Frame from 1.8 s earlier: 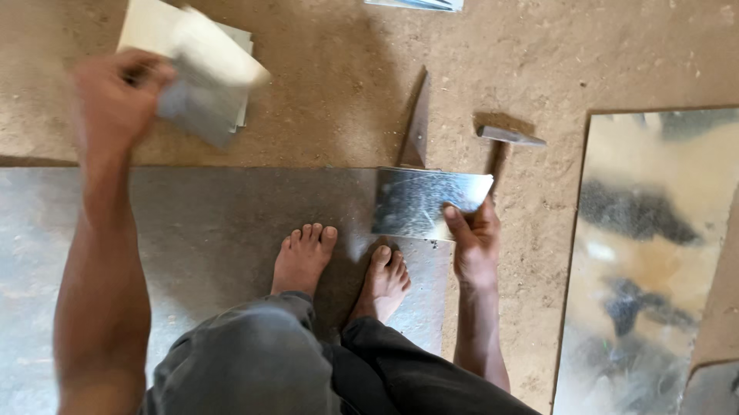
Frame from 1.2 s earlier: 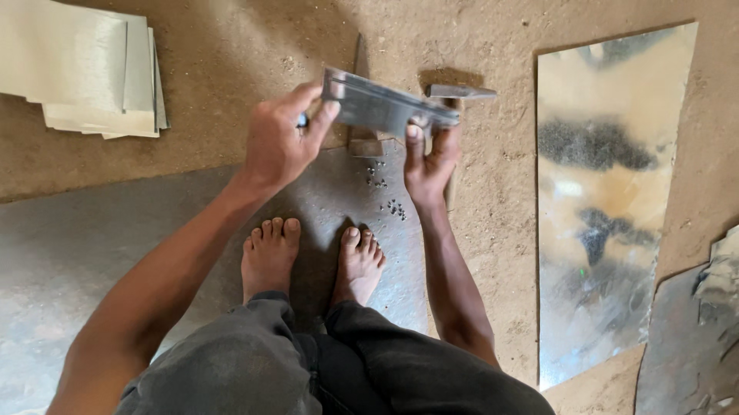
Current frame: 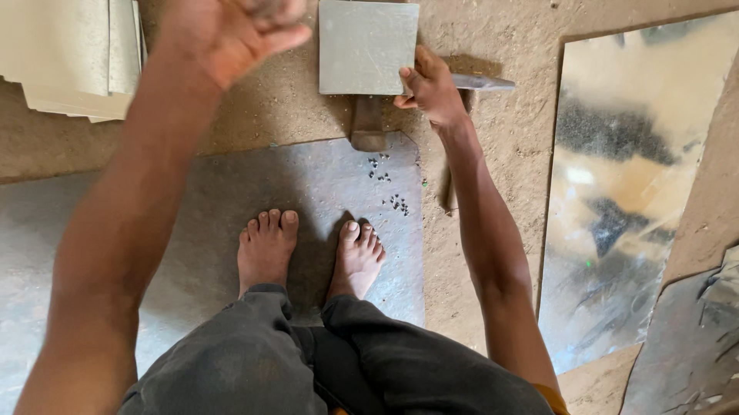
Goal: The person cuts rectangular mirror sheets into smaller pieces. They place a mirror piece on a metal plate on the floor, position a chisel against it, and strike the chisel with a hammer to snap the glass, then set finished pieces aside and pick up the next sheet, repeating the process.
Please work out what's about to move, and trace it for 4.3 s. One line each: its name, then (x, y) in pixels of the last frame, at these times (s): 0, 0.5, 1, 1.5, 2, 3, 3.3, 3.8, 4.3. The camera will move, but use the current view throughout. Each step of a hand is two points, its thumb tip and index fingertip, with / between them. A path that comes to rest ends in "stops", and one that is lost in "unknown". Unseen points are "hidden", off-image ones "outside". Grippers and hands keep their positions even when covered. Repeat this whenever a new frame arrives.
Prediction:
hammer with wooden handle: (464, 106) (464, 106) (493, 135) (459, 107) (456, 115) (460, 121) (460, 121) (460, 121) (509, 169)
short steel chisel: hidden (375, 60) (382, 86) (384, 87) (369, 36) (360, 54) (358, 56) (357, 47) (357, 50)
left hand: outside (391, 66)/(405, 53) (382, 100)/(388, 89) (384, 95)/(390, 84) (394, 40)/(392, 37) (337, 108)/(359, 33) (337, 112)/(357, 36) (335, 109)/(355, 28) (336, 106)/(356, 28)
right hand: (396, 56)/(393, 35) (396, 63)/(391, 47) (479, 191)/(480, 187) (457, 185)/(457, 177) (449, 172)/(454, 171) (387, 156)/(394, 151) (402, 148)/(399, 148) (448, 142)/(466, 131) (453, 222)/(450, 217)

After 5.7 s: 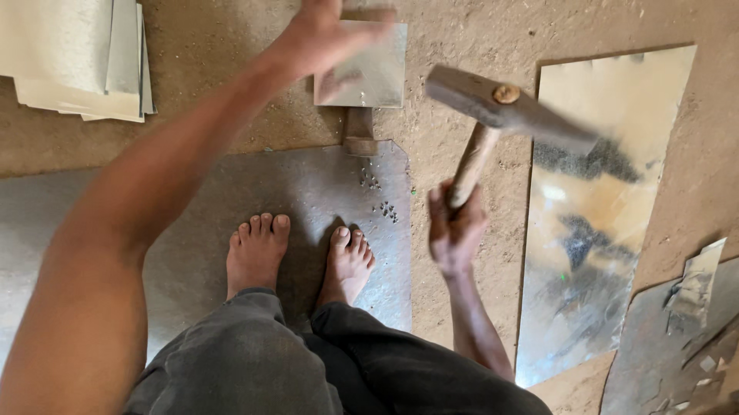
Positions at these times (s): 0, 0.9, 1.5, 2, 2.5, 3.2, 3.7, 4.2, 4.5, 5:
hammer with wooden handle: (487, 129) (483, 128) (479, 82) (438, 135) stops
small square shiny sheets: (360, 63) (360, 63) (363, 64) (357, 72) outside hidden hidden hidden hidden hidden
rectangular shiny sheets: hidden hidden hidden hidden hidden hidden (91, 54) (80, 34) (21, 39) (374, 107)
left hand: (380, 24)/outside (320, 97)/(333, 38) (329, 118)/(371, 38) (350, 100)/(354, 28) outside/(353, 11) (361, 157)/(370, 127) (111, 73)/outside (115, 57)/outside (76, 12)/outside (321, 106)/(324, 85)
right hand: (449, 187)/(452, 188) (461, 203)/(456, 199) (475, 193)/(483, 184) (438, 191)/(437, 192) (366, 206)/(371, 202) (397, 188)/(398, 182) (367, 100)/(364, 94) (402, 139)/(400, 129) (400, 181)/(397, 173) (407, 122)/(411, 114)

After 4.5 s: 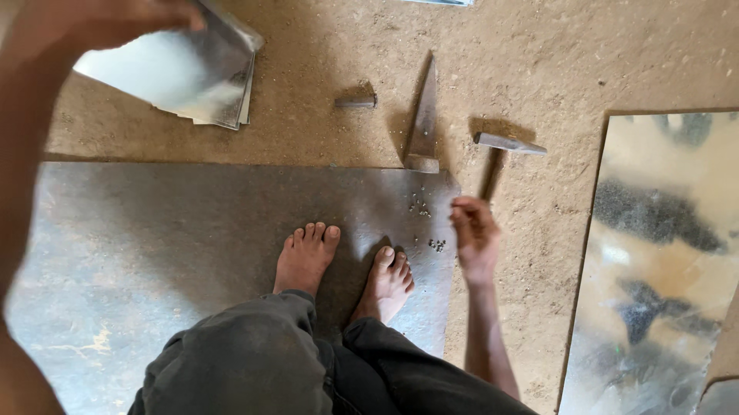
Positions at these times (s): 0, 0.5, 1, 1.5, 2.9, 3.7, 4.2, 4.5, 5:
hammer with wooden handle: (495, 164) (495, 164) (495, 164) (495, 164) (665, 321) (504, 153) (504, 153) (504, 153) (577, 161)
short steel chisel: (356, 103) (356, 103) (356, 103) (356, 103) (438, 129) (425, 74) (425, 84) (426, 80) (440, 83)
rectangular shiny sheets: (167, 58) (437, 137) (434, 155) (440, 88) (426, 88) (437, 97) (442, 96) (443, 95) (430, 99)
left hand: (210, 40)/(200, 18) (388, 132)/(394, 114) (397, 148)/(405, 134) (353, 116)/(351, 92) (429, 140)/(441, 127) (436, 113)/(431, 89) (398, 151)/(416, 94) (391, 149)/(416, 88) (440, 69)/(447, 73)
right hand: (450, 210)/(449, 202) (465, 154)/(470, 148) (451, 159)/(451, 152) (465, 106)/(476, 85) (523, 236)/(524, 225) (478, 205)/(485, 197) (455, 158)/(450, 161) (465, 152)/(466, 149) (521, 245)/(529, 237)

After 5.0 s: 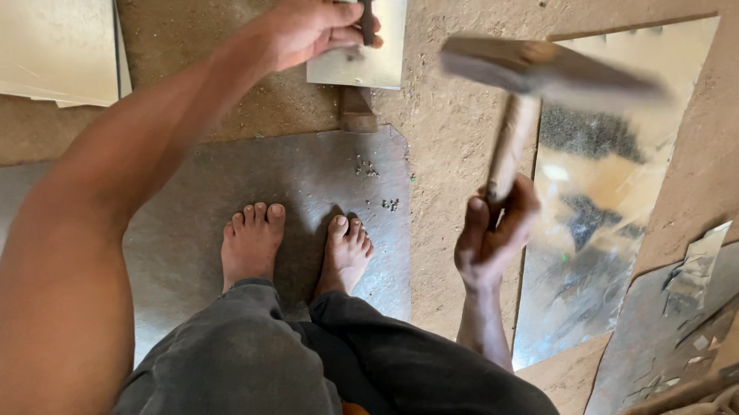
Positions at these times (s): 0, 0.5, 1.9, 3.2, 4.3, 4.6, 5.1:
hammer with wooden handle: (522, 106) (684, 205) (647, 303) (444, 143) stops
short steel chisel: (367, 21) (368, 55) (375, 32) (271, 110) stops
rectangular shiny sheets: (358, 40) (358, 40) (358, 40) outside hidden hidden hidden
rectangular shiny sheets: hidden hidden hidden hidden hidden (264, 20) (364, 116)
left hand: (365, 3)/(374, 7) (367, 58)/(381, 33) (373, 35)/(377, 32) outside unknown
right hand: (472, 199)/(480, 189) (512, 215)/(513, 200) (503, 233)/(512, 212) (370, 181)/(379, 179) (373, 90)/(373, 74) (371, 152)/(377, 123) (395, 113)/(390, 106)

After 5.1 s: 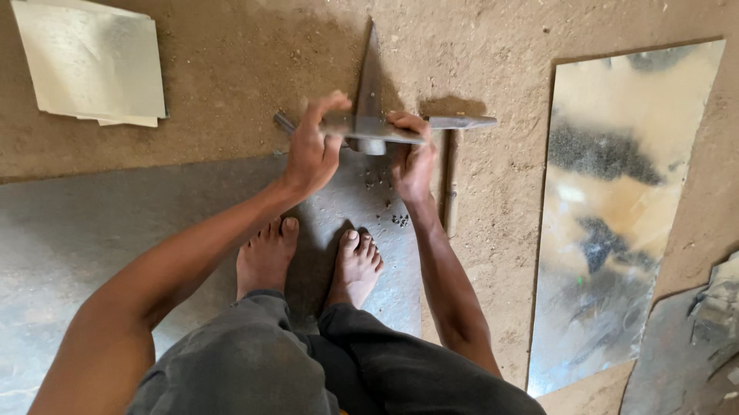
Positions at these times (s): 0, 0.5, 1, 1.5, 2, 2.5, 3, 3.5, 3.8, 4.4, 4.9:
hammer with wooden handle: (453, 159) (453, 159) (453, 159) (480, 156) (461, 94) (453, 125) stops
short steel chisel: (286, 123) (298, 146) (378, 64) (386, 72) (383, 87) (377, 46) (358, 68) (364, 45) (363, 47) (361, 50) (360, 52)
rectangular shiny sheets: (375, 134) (375, 46) (366, 53) (368, 51) (368, 51) (368, 51) (380, 62) (382, 65) (390, 61) (384, 45) (380, 66)
left hand: (340, 119)/(344, 91) (297, 144)/(300, 135) (390, 69)/(401, 53) (387, 90)/(399, 76) (385, 93)/(396, 80) (388, 52)/(394, 43) (338, 114)/(371, 42) (338, 119)/(355, 54) (341, 115)/(342, 59) (354, 97)/(332, 62) (340, 125)/(359, 59)
right hand: (405, 132)/(401, 125) (405, 52)/(400, 37) (403, 55)/(400, 34) (481, 203)/(477, 200) (474, 185)/(474, 178) (442, 184)/(441, 190) (396, 183)/(398, 183) (421, 117)/(422, 113) (451, 149)/(468, 137) (390, 77)/(383, 72) (425, 113)/(427, 106)

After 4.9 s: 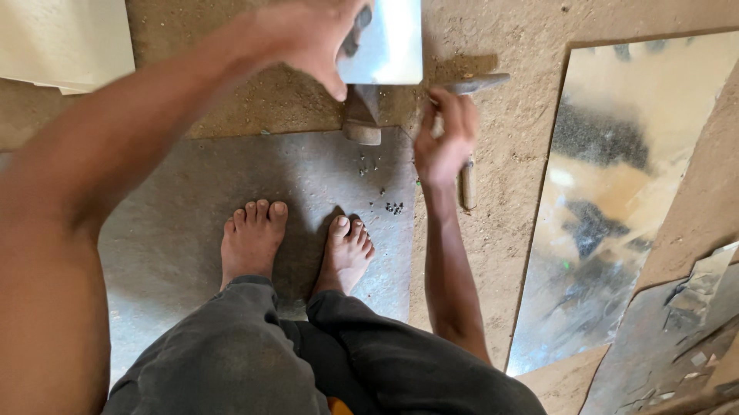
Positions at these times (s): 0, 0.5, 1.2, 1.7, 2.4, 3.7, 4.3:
hammer with wooden handle: (466, 115) (451, 146) (690, 222) (497, 129) (668, 406) (460, 130) (460, 130)
short steel chisel: (359, 23) (362, 25) (382, 41) (383, 62) (381, 10) (211, 32) (211, 32)
rectangular shiny sheets: (381, 39) (381, 40) (366, 40) (366, 40) (366, 40) outside outside
left hand: (334, 104)/(358, 29) (355, 96)/(363, 20) (384, 49)/(398, 27) (384, 76)/(397, 56) outside/(400, 5) outside (135, 50)/outside
right hand: (427, 95)/(429, 88) (438, 188)/(427, 187) (560, 190)/(557, 181) (458, 172)/(462, 166) (541, 272)/(554, 252) (406, 160)/(407, 153) (379, 91)/(371, 84)

